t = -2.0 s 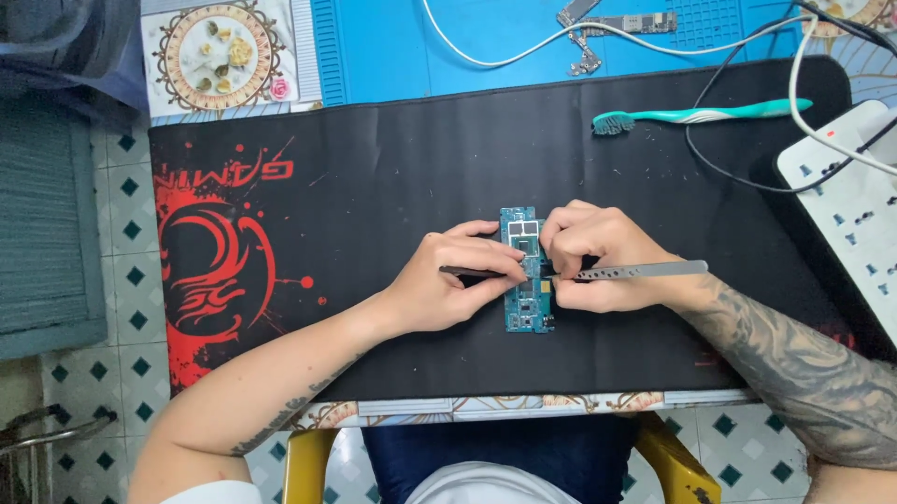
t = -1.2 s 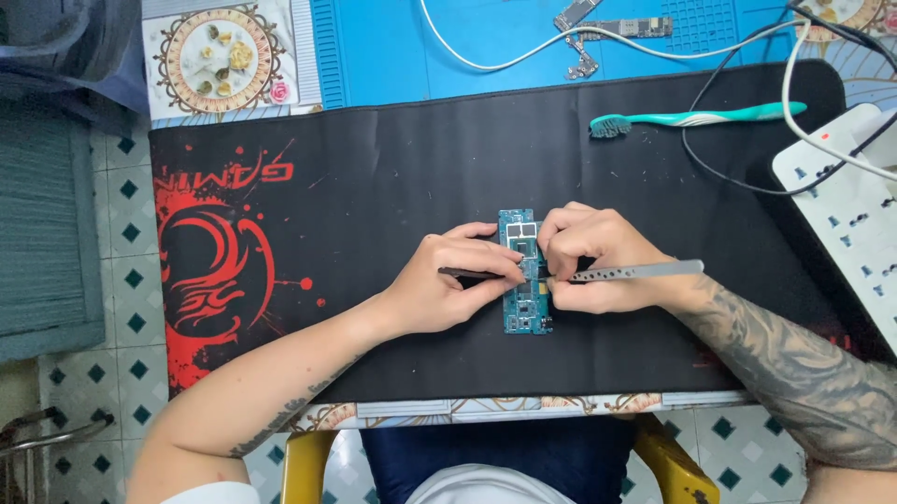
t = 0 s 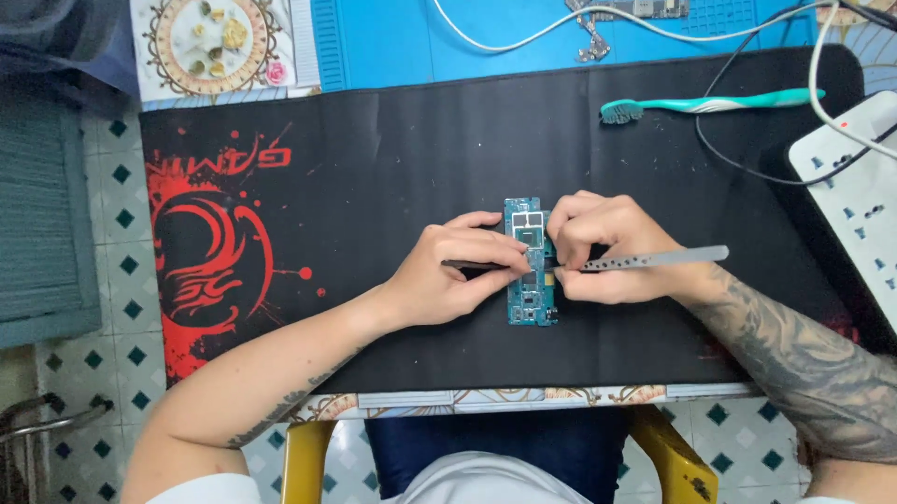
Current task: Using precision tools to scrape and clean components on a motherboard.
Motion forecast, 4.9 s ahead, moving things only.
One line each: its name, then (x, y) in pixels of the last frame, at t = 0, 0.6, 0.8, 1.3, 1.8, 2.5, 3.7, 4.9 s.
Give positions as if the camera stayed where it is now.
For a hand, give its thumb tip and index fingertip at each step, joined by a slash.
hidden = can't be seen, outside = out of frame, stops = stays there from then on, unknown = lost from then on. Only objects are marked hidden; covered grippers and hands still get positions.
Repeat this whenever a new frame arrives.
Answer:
silver perforated metal tweezers: (639, 260) (635, 262) (638, 261) (635, 269) (644, 264) (634, 283) (631, 285) (631, 291)
left hand: (517, 270)/(528, 269) (515, 271)/(529, 266) (514, 271)/(530, 266) (514, 274)/(530, 269) (514, 284)/(526, 287) (514, 287)/(527, 285) (514, 288)/(528, 287) (517, 288)/(525, 293)
right hand: (560, 269)/(577, 279) (557, 263)/(579, 275) (559, 264)/(580, 275) (557, 267)/(579, 279) (560, 269)/(582, 281) (554, 286)/(575, 299) (554, 286)/(572, 299) (552, 293)/(592, 294)

